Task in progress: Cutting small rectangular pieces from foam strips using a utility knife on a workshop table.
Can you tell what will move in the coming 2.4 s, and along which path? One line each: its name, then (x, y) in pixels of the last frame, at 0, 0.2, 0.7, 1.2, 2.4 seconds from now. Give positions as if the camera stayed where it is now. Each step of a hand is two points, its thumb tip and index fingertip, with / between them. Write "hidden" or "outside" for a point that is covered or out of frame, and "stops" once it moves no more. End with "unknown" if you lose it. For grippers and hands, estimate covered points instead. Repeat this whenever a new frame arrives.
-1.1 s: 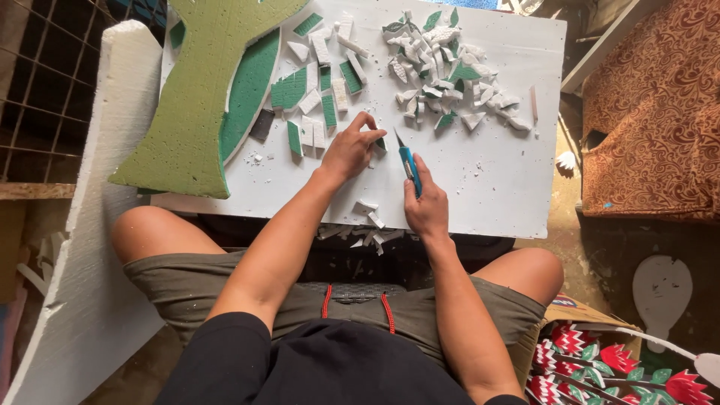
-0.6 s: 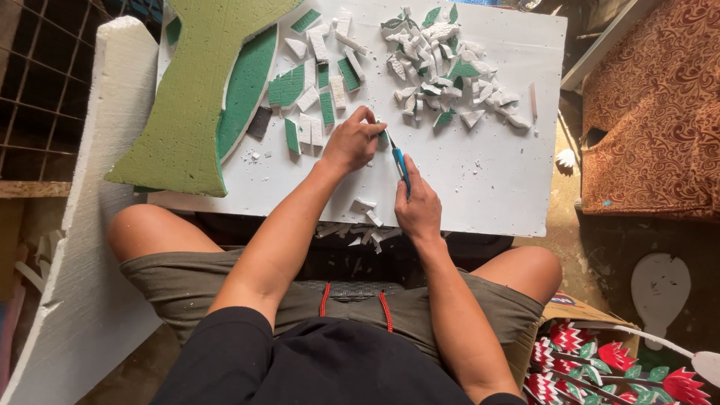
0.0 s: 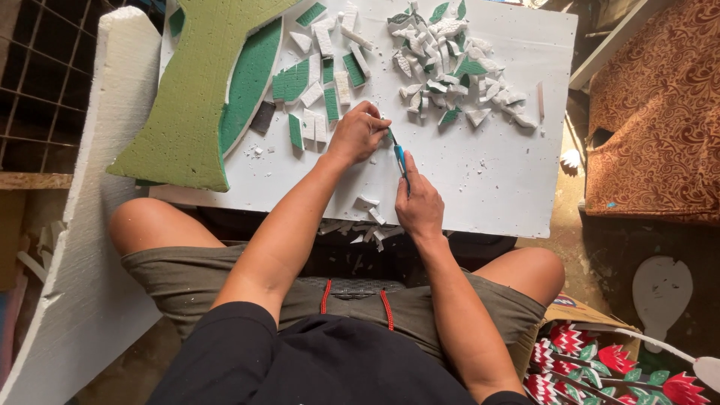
blue utility knife: (401, 160) (399, 158) (408, 188) (424, 133) (465, 144)
small green and white foam piece: (384, 134) (383, 134) (387, 135) (378, 133) (398, 107)
left hand: (384, 132)/(392, 123) (384, 133)/(392, 124) (384, 132)/(391, 123) (378, 138)/(380, 118) (392, 115)/(386, 115)
right hand: (404, 182)/(405, 153) (404, 183)/(405, 154) (413, 211)/(413, 182) (410, 148)/(412, 144) (449, 157)/(452, 159)

